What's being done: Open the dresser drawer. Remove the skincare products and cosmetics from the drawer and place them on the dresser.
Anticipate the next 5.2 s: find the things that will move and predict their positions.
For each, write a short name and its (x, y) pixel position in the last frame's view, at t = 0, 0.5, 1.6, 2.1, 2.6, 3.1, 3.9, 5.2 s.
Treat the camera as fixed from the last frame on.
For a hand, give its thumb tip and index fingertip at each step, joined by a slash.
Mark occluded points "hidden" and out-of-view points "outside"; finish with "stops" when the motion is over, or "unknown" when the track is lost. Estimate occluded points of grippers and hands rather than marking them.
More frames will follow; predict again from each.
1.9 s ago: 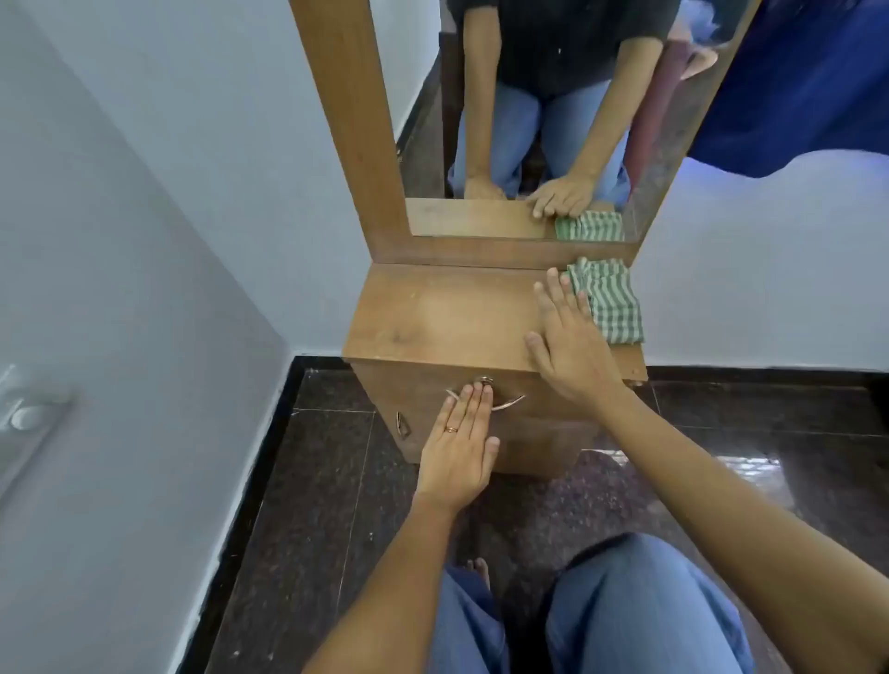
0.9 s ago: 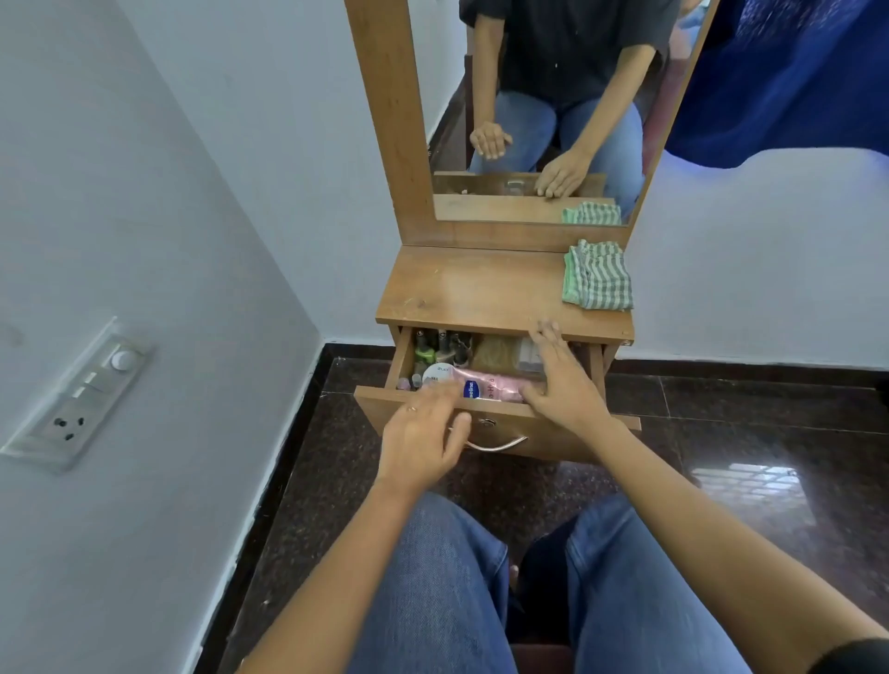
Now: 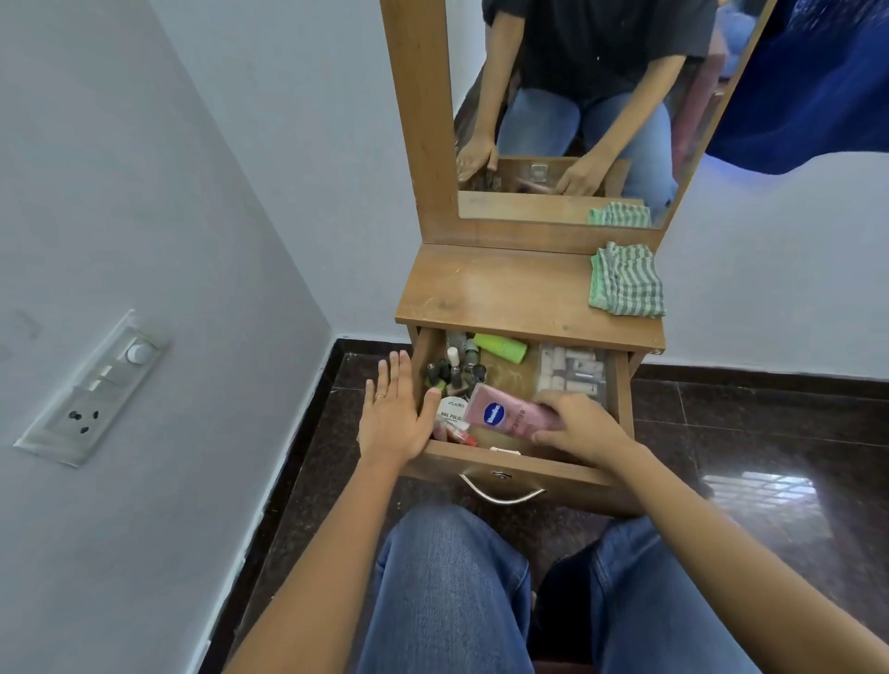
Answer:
pink Vaseline tube: (513, 414) (497, 213) (428, 199) stops
small glass bottle with gray cap: hidden (476, 386) (476, 386) (476, 386) (483, 380) (474, 256) (456, 241) (456, 241)
left hand: (432, 385)/(399, 351) (429, 379)/(392, 345) (424, 382)/(382, 352) (423, 385)/(386, 353) stops
right hand: (532, 435)/(530, 410) (489, 253)/(508, 233) (435, 240)/(459, 220) (495, 389)/(467, 366) (487, 387)/(471, 368) (473, 266)/(473, 247) (464, 262)/(467, 252) (453, 343)/(461, 327)

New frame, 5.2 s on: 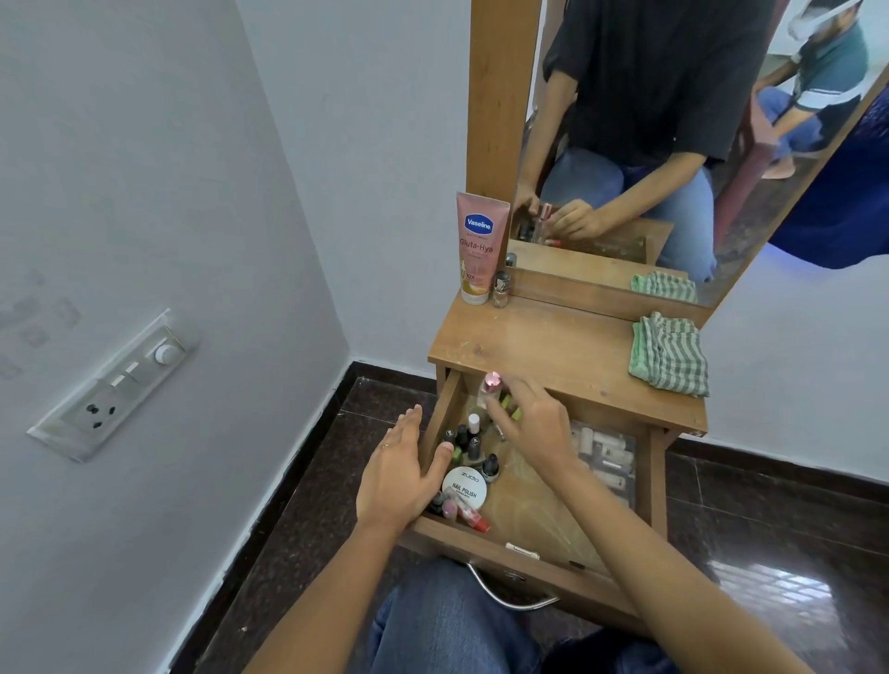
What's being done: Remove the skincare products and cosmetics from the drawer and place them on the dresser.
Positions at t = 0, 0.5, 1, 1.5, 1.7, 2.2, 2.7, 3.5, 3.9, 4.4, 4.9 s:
clear perfume bottle with pink cap: (489, 391) (520, 296) (520, 284) stops
lime green bottle: (513, 409) (513, 409) (513, 409) (506, 419) (514, 423) (520, 435) (546, 312) (544, 294) stops
right hand: (488, 393)/(496, 376) (523, 295)/(527, 289) (520, 299)/(527, 278) (515, 419)/(509, 407) (512, 433)/(522, 410) (523, 452)/(527, 424) (536, 331)/(548, 313) (532, 316)/(552, 294) (547, 322)/(552, 297) (502, 432)/(487, 410) (485, 427)/(484, 426)

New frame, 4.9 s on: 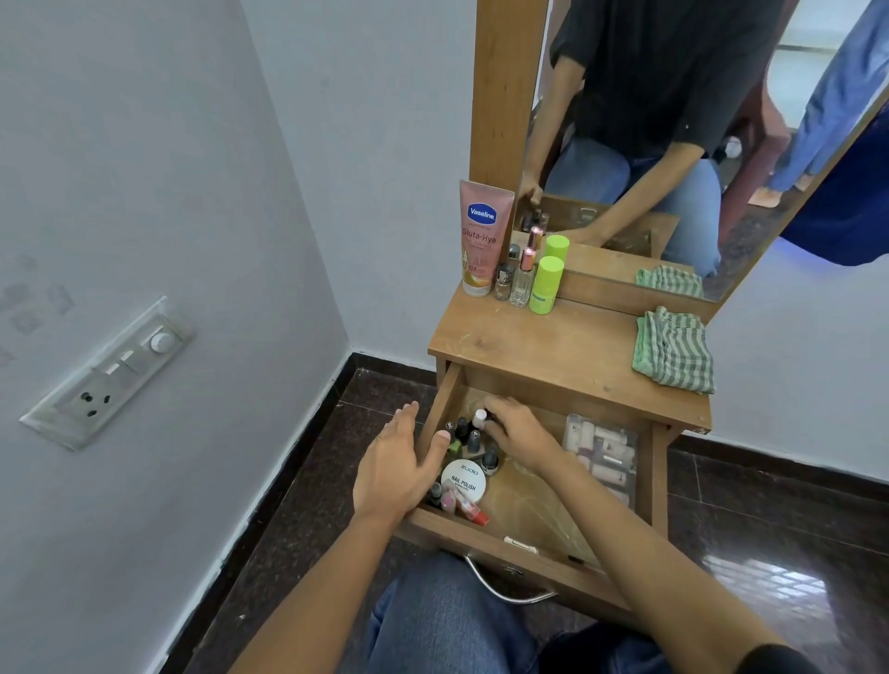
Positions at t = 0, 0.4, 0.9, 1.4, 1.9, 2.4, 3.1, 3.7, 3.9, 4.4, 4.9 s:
dark nail polish with white cap: (478, 424) (489, 338) (486, 314) (473, 287) stops
square clear nail polish with black cap: hidden (472, 443) hidden hidden hidden (478, 444) (506, 316) (496, 296) stops
right hand: (486, 421)/(485, 420) (493, 337)/(492, 341) (497, 331)/(489, 314) (477, 308)/(478, 295) (483, 313)/(485, 300) (473, 450)/(469, 435) (505, 311)/(509, 314) (500, 314)/(504, 301) (498, 312)/(501, 298) (511, 327)/(509, 305) (502, 473)/(478, 459)

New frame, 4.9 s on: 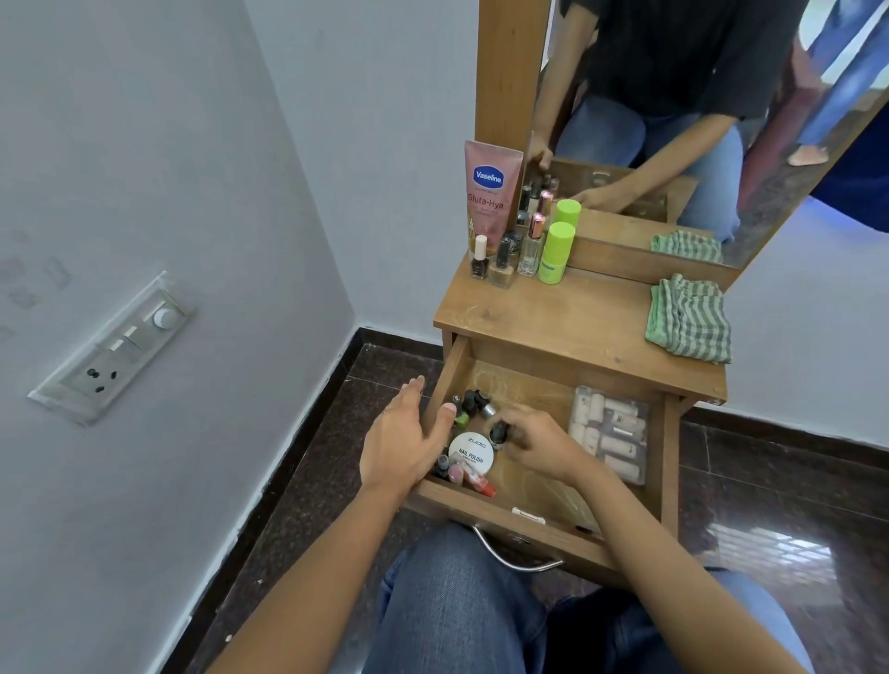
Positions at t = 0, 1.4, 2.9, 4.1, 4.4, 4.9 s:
black nail polish with white label: (499, 434) (521, 272) stops
dark nail polish with silver cap: (488, 409) (488, 409) (542, 283) (543, 276) stops
right hand: (510, 446)/(486, 432) (521, 285)/(528, 270) (533, 303)/(545, 289) (532, 291)/(550, 280) (536, 292)/(550, 282) (484, 408)/(473, 383)

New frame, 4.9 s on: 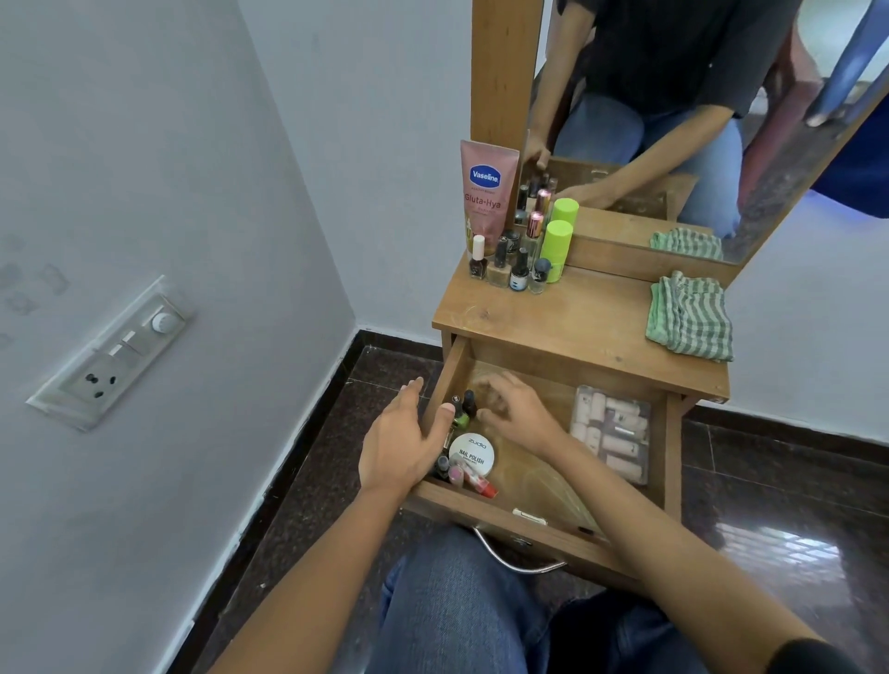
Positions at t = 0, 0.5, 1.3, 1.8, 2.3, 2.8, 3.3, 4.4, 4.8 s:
dark brown nail polish with black cap: (469, 403) (486, 401) (562, 286) (556, 272) stops
green nail polish with black cap: (460, 414) (460, 414) (460, 414) (460, 414) (460, 414) (463, 413) (478, 317) (476, 270) (476, 271)
right hand: (484, 409)/(472, 384) (485, 411)/(484, 403) (553, 301)/(562, 289) (550, 287)/(561, 275) (525, 342)/(523, 333) (459, 429)/(459, 413) (480, 327)/(479, 319) (482, 285)/(491, 272) (473, 318)/(474, 310)

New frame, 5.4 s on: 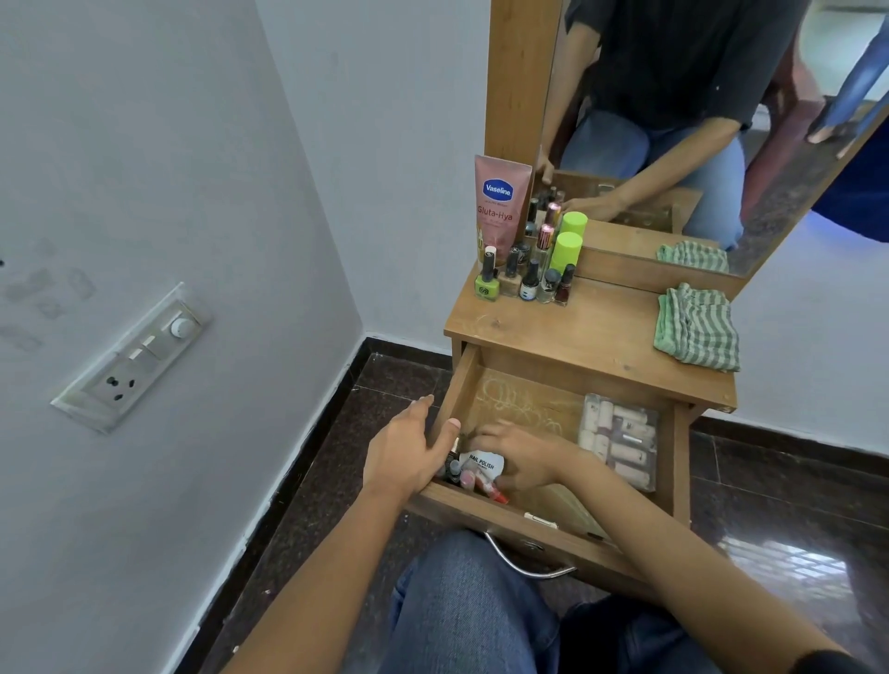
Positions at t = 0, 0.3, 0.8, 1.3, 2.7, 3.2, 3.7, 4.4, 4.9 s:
round white jar: (482, 466) (504, 438) (516, 320) (513, 308) stops
gray nail polish with metallic cap: (454, 454) (454, 454) (454, 454) (454, 454) (454, 454) (454, 454) (449, 469) (546, 313) (548, 290)
left hand: (453, 414)/(428, 389) (453, 414)/(428, 389) (453, 412)/(427, 388) (454, 412)/(428, 387) (458, 415)/(432, 388) (449, 424)/(427, 396) (446, 438)/(424, 411) stops
right hand: (495, 478)/(469, 446) (508, 459)/(494, 415) (518, 337)/(516, 317) (522, 328)/(517, 312) (519, 324)/(524, 311) (508, 366)/(506, 350) (472, 462)/(452, 448) (535, 329)/(541, 320) (543, 311)/(557, 299)

